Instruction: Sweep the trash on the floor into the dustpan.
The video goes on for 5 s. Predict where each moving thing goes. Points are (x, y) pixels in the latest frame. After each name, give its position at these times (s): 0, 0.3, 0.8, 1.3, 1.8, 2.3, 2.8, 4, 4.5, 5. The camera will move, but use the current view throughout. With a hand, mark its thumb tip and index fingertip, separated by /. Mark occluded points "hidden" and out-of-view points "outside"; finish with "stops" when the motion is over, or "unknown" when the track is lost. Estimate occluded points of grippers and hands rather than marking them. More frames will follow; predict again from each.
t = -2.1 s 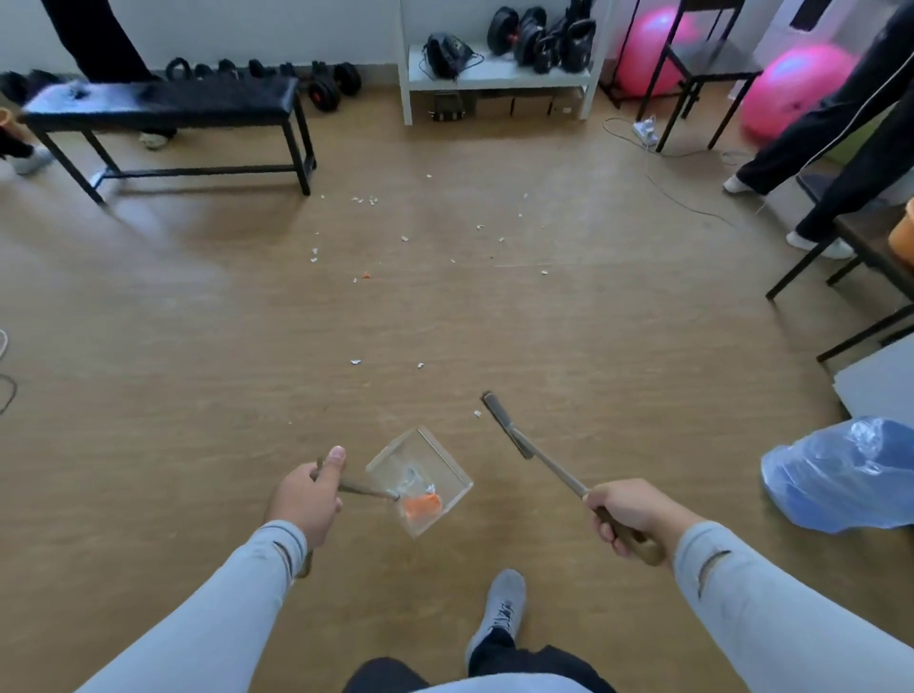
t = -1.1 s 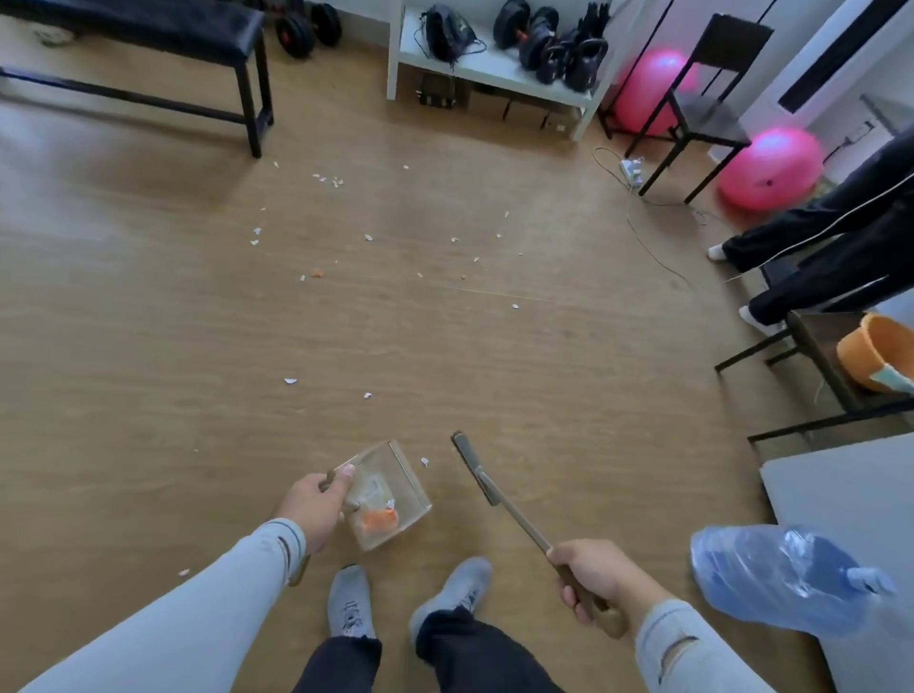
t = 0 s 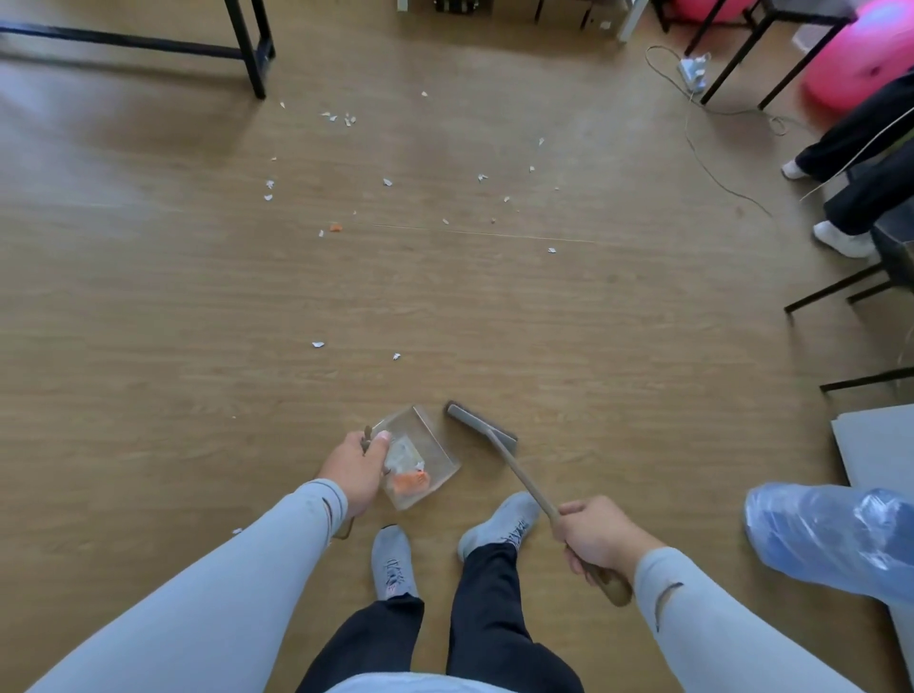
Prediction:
clear long-handled dustpan: (411, 459) (407, 460) (458, 419) (617, 295) (622, 226) (599, 145) (628, 130) (595, 145) (591, 137) (537, 79)
long-handled broom: (520, 474) (512, 502) (608, 418) (734, 317) (745, 265) (712, 171) (723, 130) (668, 136) (674, 118) (637, 67)
left hand: (379, 430)/(377, 446) (388, 439)/(385, 450) (431, 356)/(419, 400) (541, 220)/(527, 269) (561, 140)/(551, 190) (560, 105)/(552, 139) (587, 84)/(584, 128) (575, 107)/(550, 142) (570, 100)/(548, 137) (497, 49)/(497, 92)
right hand: (566, 535)/(552, 526) (607, 571)/(595, 553) (647, 471)/(646, 479) (758, 379)/(764, 397) (770, 318)/(769, 318) (748, 202)/(742, 203) (754, 153)/(747, 159) (707, 153)/(696, 158) (732, 131)/(720, 133) (681, 80)/(672, 88)

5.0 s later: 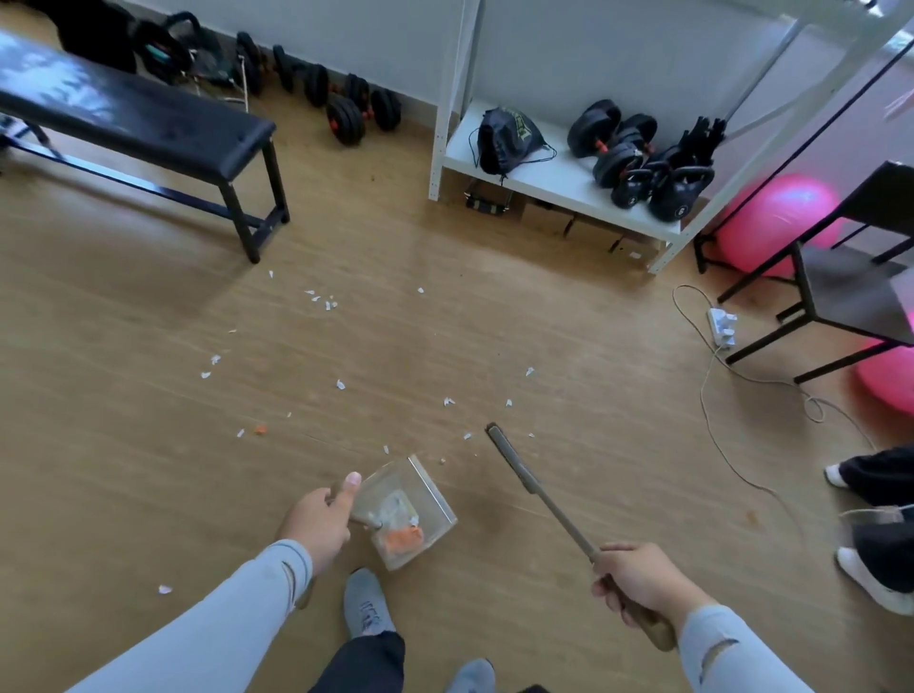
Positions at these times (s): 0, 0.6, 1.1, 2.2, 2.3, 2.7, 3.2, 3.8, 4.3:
clear long-handled dustpan: (401, 513) (389, 473) (420, 470) (339, 477) (336, 478) (334, 477) (438, 412) (461, 384) (472, 372)
long-handled broom: (557, 513) (514, 457) (513, 498) (444, 439) (436, 457) (468, 471) (582, 406) (523, 389) (589, 355)
left hand: (349, 473)/(344, 515) (356, 436)/(345, 470) (397, 435)/(386, 465) (278, 452)/(277, 496) (276, 452)/(276, 496) (268, 455)/(270, 502) (370, 382)/(365, 423) (404, 359)/(402, 397) (422, 355)/(423, 388)
right hand: (605, 578)/(595, 573) (548, 499)/(540, 511) (582, 545)/(570, 540) (472, 482)/(468, 485) (463, 502)/(459, 509) (543, 525)/(533, 509) (615, 457)/(608, 448) (564, 420)/(551, 430) (637, 396)/(624, 385)

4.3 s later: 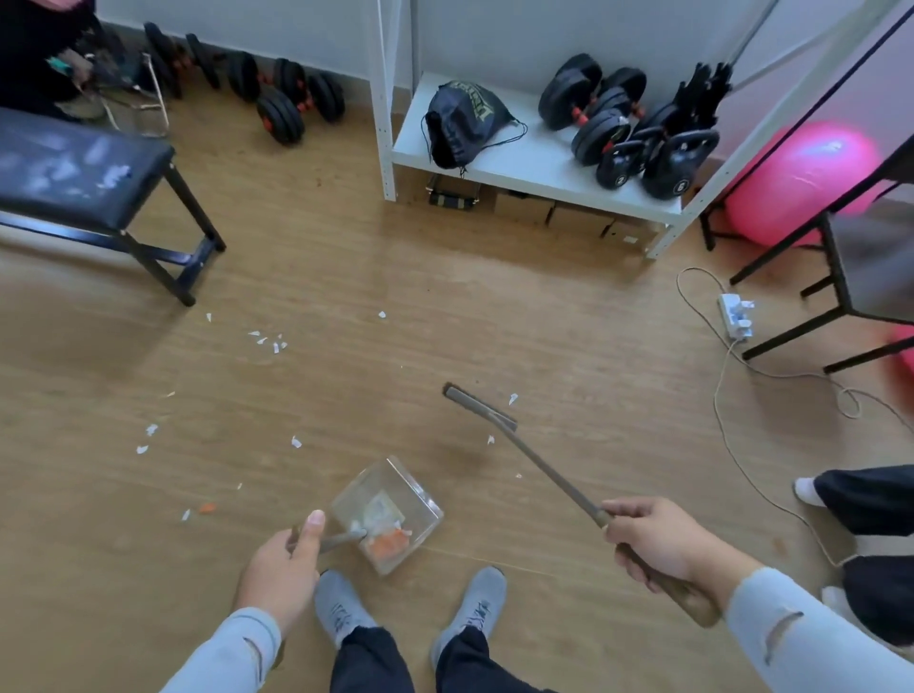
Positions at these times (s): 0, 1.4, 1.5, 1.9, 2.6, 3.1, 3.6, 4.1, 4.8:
clear long-handled dustpan: (386, 516) (488, 467) (492, 470) (488, 478) (459, 494) (494, 475) (535, 464) (535, 467) (557, 499)
long-handled broom: (547, 469) (635, 517) (617, 539) (579, 526) (554, 547) (688, 457) (676, 521) (636, 535) outside
left hand: (306, 511)/(315, 553) (447, 422)/(419, 455) (449, 422)/(430, 460) (447, 428)/(428, 467) (410, 460)/(381, 496) (445, 442)/(422, 473) (485, 426)/(468, 469) (479, 423)/(464, 467) (541, 421)/(512, 469)
right hand: (612, 541)/(596, 513) (661, 609)/(646, 595) (632, 618)/(616, 612) (662, 631)/(640, 611) (634, 633)/(604, 594) (731, 529)/(715, 517) (683, 612)/(670, 593) (751, 671)/(719, 613) outside

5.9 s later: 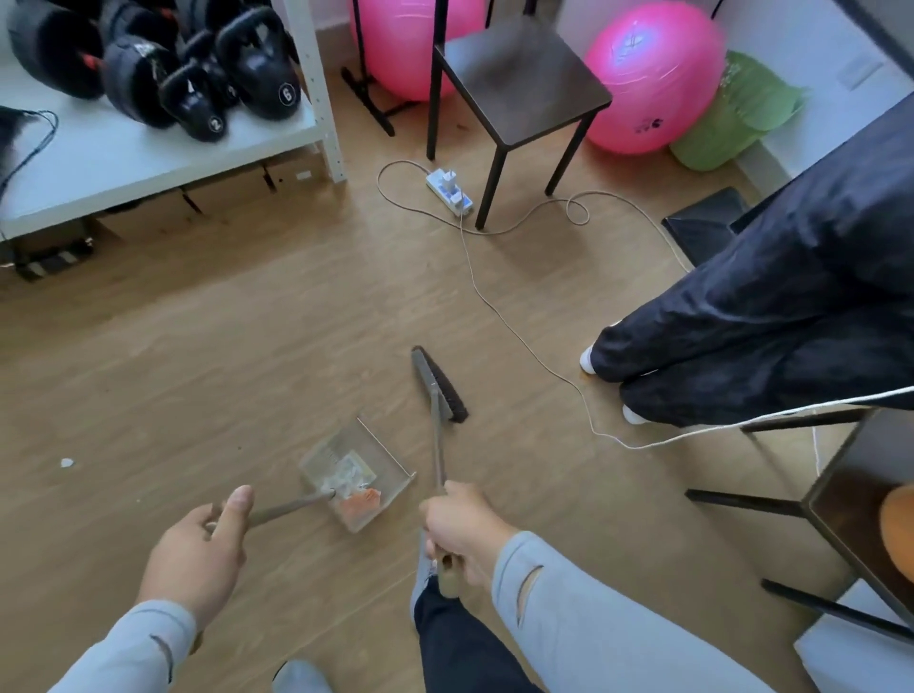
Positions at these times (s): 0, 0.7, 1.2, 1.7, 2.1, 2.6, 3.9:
clear long-handled dustpan: (356, 474) (266, 486) (230, 498) (217, 493) (180, 538) outside outside
long-handled broom: (438, 442) (395, 337) (398, 358) (408, 353) (335, 496) (247, 506) (105, 587)
left hand: (237, 486)/(234, 535) (149, 550)/(168, 589) (84, 562)/(114, 608) (92, 536)/(120, 580) (31, 600)/(70, 642) outside outside
right hand: (435, 523)/(433, 506) (428, 386)/(425, 388) (474, 411)/(451, 388) (445, 408)/(435, 409) (419, 567)/(400, 514) (279, 577)/(274, 572) (230, 562)/(197, 542)

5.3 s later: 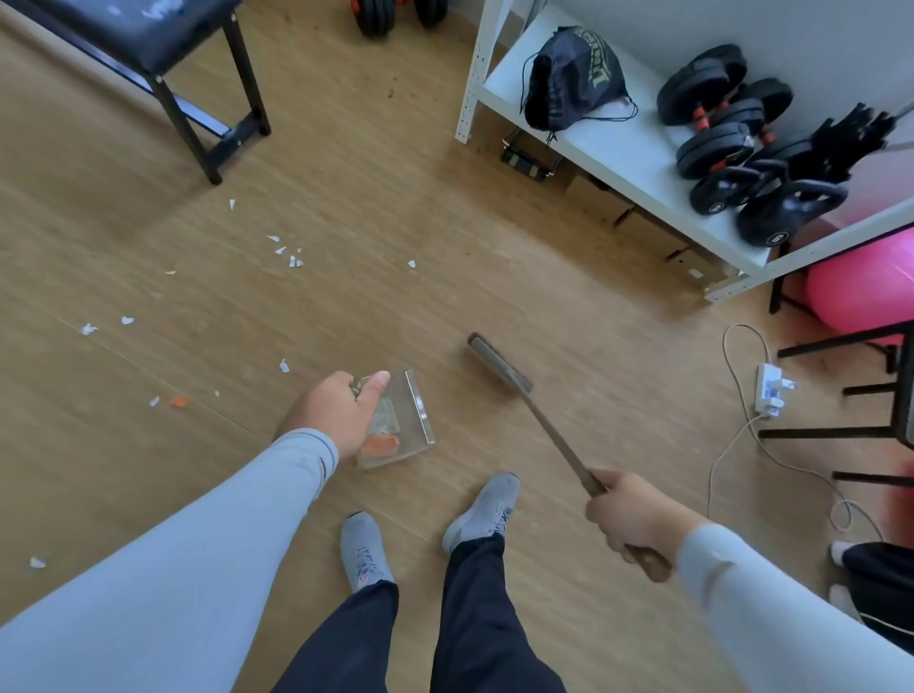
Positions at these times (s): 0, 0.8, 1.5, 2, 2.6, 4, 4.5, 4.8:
clear long-handled dustpan: (394, 423) (376, 436) (327, 470) (324, 470) (288, 490) (395, 182) (388, 186) (388, 185)
long-handled broom: (550, 429) (548, 432) (457, 479) (458, 498) (485, 431) (552, 157) (491, 164) (512, 137)
left hand: (376, 370)/(345, 389) (340, 397)/(317, 429) (281, 435)/(265, 469) (280, 434)/(267, 467) (202, 411)/(204, 457) (339, 145)/(339, 191) (339, 128)/(329, 179) (341, 129)/(328, 178)
right hand: (601, 513)/(580, 488) (589, 505)/(575, 493) (573, 564)/(555, 515) (487, 596)/(480, 564) (559, 527)/(546, 473) (576, 177)/(574, 186) (541, 186)/(531, 187) (557, 165)/(548, 164)

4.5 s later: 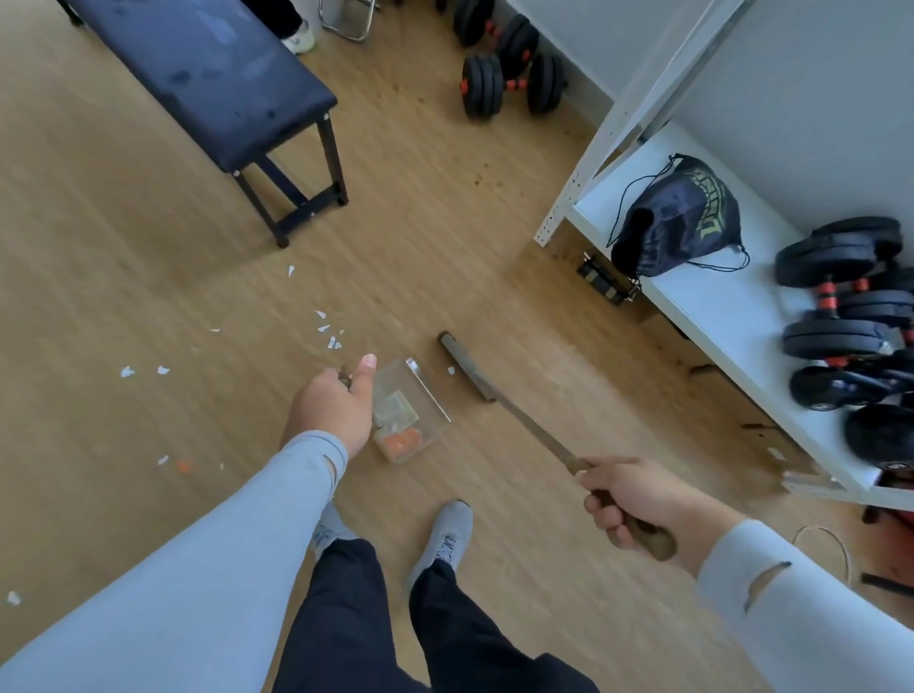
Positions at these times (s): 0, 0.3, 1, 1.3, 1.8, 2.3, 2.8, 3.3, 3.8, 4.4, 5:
clear long-handled dustpan: (404, 413) (405, 411) (408, 410) (402, 411) (397, 416) (350, 429) (143, 441) (81, 355) (117, 365) (109, 572) (211, 540)
long-handled broom: (531, 424) (567, 391) (540, 391) (502, 441) (525, 415) (485, 434) (328, 333) (229, 213) (290, 259) (404, 412) (427, 358)
cluster of white paper scraps: (330, 333) (330, 333) (330, 333) (330, 333) (330, 333) (330, 333) (330, 333) (330, 333) (330, 333) (352, 423) (358, 428)
left hand: (360, 352)/(344, 384) (362, 353)/(344, 381) (362, 348)/(333, 369) (358, 350)/(330, 370) (361, 355)/(335, 374) (285, 386)/(287, 435) (15, 400)/(55, 469) outside/(4, 451) outside/(6, 497) outside outside/(29, 691)
right hand: (585, 485)/(573, 473) (614, 455)/(604, 440) (604, 467)/(590, 445) (554, 513)/(542, 508) (567, 488)/(558, 470) (574, 513)/(558, 492) (407, 395)/(397, 383) (284, 226)/(290, 239) (354, 268)/(359, 277) (507, 406)/(505, 415) (484, 406)/(485, 404)

